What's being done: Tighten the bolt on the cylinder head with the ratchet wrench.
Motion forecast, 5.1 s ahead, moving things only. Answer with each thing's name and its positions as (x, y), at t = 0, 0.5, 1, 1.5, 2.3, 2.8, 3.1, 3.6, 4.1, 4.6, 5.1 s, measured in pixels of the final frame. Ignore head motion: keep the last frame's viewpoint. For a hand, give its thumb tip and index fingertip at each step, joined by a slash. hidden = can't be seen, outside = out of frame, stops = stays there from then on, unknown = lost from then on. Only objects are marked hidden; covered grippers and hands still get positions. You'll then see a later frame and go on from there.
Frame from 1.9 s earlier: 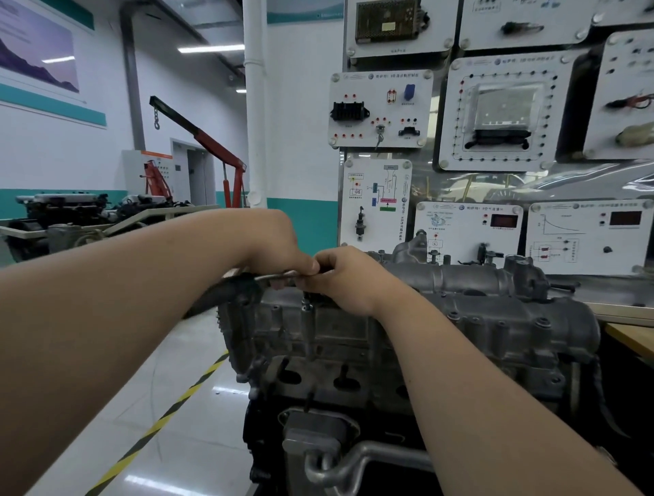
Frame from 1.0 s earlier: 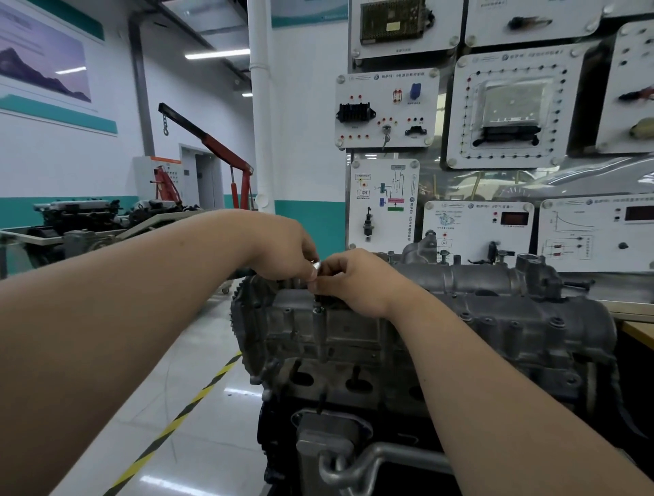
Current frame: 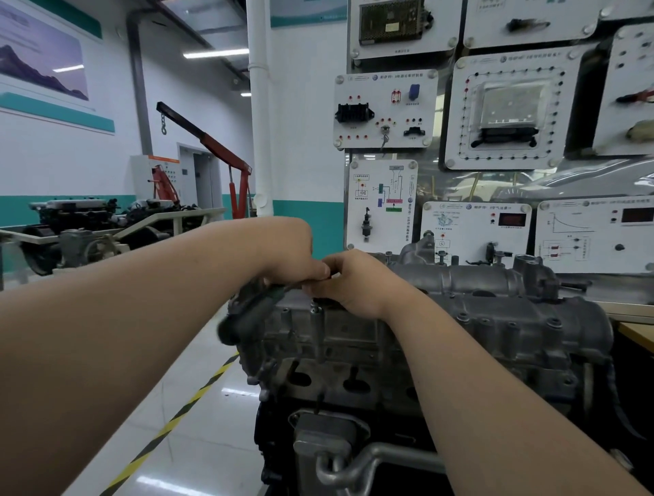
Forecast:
ratchet wrench with dark green handle: (274, 296) (251, 290) (250, 286) (302, 307) (268, 303) (303, 282) (270, 297) (306, 272) (312, 269) (246, 290) (311, 269)
left hand: (331, 268)/(301, 272) (329, 270)/(307, 270) (326, 273)/(314, 274) (336, 265)/(299, 276) (332, 265)/(291, 277) (325, 270)/(311, 274) (333, 269)/(300, 277) (325, 273)/(310, 276) (321, 273)/(323, 258) (321, 272)/(287, 285) (323, 273)/(315, 273)

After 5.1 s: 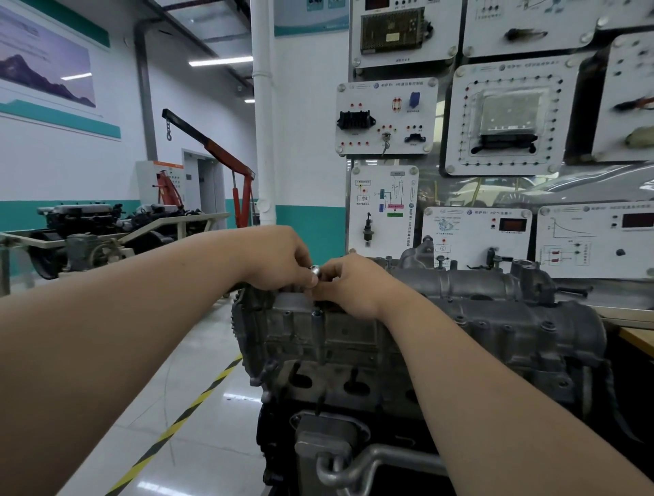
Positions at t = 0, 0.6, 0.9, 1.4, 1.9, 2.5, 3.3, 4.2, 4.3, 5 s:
ratchet wrench with dark green handle: (313, 273) (314, 274) (304, 299) (314, 273) (276, 306) (291, 303) (280, 306) (257, 303) (261, 303) (311, 274)
left hand: (324, 277)/(317, 276) (321, 277)/(319, 274) (335, 268)/(299, 281) (320, 280)/(325, 275) (331, 274)/(296, 288) (332, 270)/(295, 286) (331, 269)/(297, 286) (325, 264)/(305, 277) (321, 258)/(294, 269) (310, 281)/(320, 275)

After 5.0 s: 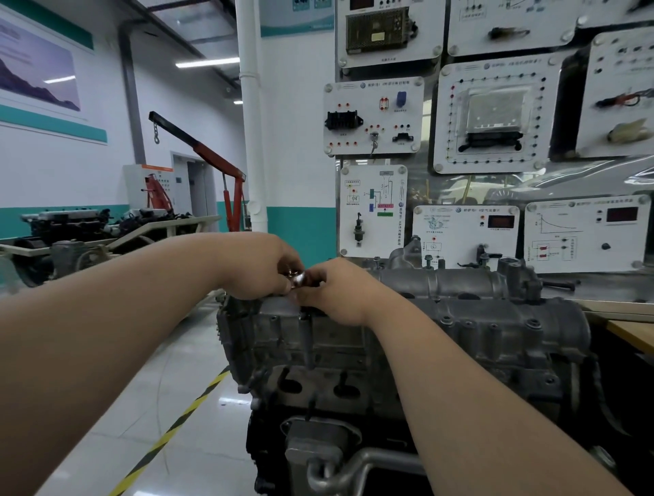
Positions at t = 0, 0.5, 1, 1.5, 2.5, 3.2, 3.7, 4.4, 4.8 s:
ratchet wrench with dark green handle: (296, 278) (262, 312) (229, 301) (225, 301) (224, 297) (269, 309) (295, 280) (296, 278) (241, 313)
left hand: (295, 285)/(306, 278) (313, 281)/(287, 292) (307, 281)/(300, 272) (306, 284)/(304, 279) (298, 285)/(292, 285) (316, 280)/(289, 284) (298, 286)/(306, 278) (298, 285)/(309, 276) (310, 279)/(291, 283)

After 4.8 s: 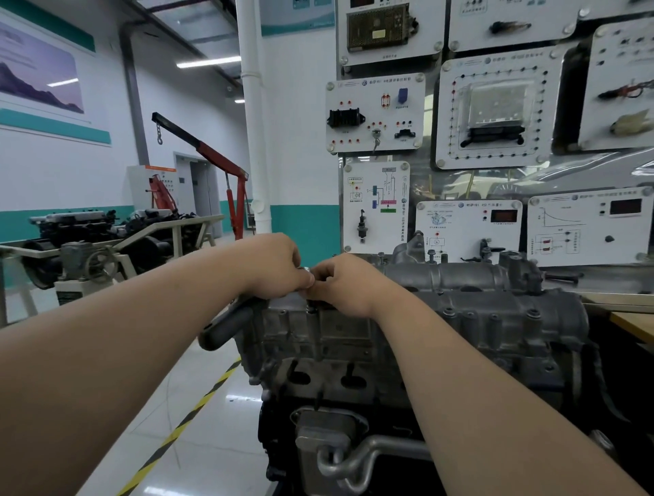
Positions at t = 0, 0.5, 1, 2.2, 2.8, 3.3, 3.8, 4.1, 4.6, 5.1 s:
ratchet wrench with dark green handle: (250, 308) (262, 306) (304, 274) (275, 304) (240, 298) (238, 302) (278, 311) (242, 308) (285, 305) (304, 276)
left hand: (316, 275)/(297, 278) (317, 271)/(289, 285) (304, 278)/(317, 269) (323, 270)/(301, 278) (314, 274)/(298, 281) (309, 279)/(298, 285) (323, 271)/(293, 284) (313, 276)/(292, 286) (322, 272)/(299, 277) (304, 281)/(315, 274)

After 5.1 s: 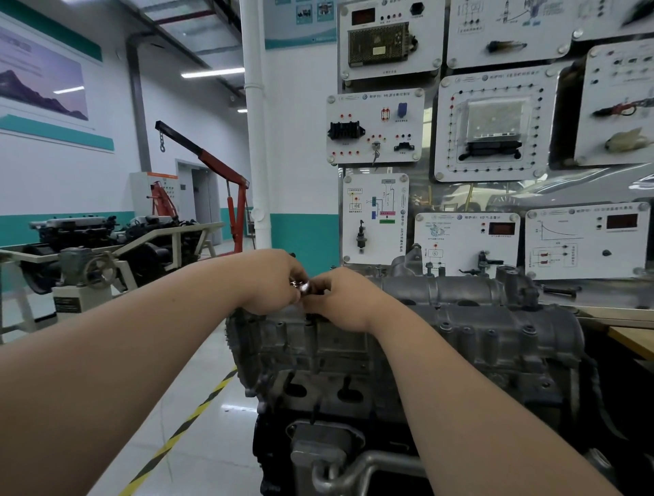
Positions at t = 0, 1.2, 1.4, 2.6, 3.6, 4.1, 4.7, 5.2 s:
ratchet wrench with dark green handle: (302, 287) (290, 319) (242, 318) (277, 320) (252, 317) (268, 319) (268, 322) (279, 319)
left hand: (302, 293)/(314, 285) (315, 289)/(295, 297) (301, 296)/(289, 297) (311, 290)/(283, 304) (306, 291)/(287, 295) (311, 290)/(292, 299) (303, 305)/(285, 309) (314, 287)/(304, 312)
right hand: (296, 298)/(305, 311) (300, 303)/(314, 310) (293, 301)/(312, 311) (294, 303)/(312, 312) (292, 300)/(308, 312) (296, 302)/(314, 312) (293, 304)/(311, 313) (289, 307)/(291, 273)

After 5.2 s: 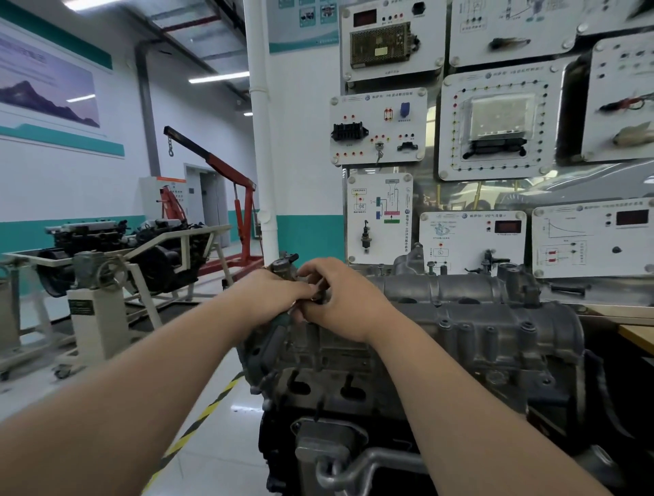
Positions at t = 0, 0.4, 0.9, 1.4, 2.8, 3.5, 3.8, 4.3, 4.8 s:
ratchet wrench with dark green handle: (282, 319) (311, 320) (358, 270) (361, 288) hidden (302, 288) (301, 288) (392, 251) (494, 240)
right hand: (292, 307)/(293, 274) (289, 346)/(291, 279) (323, 260)/(335, 282) (319, 295)/(330, 254) (312, 297)/(311, 295) (299, 288)/(316, 288) (300, 288)/(320, 293) (382, 250)/(409, 258) (494, 229)/(513, 241)

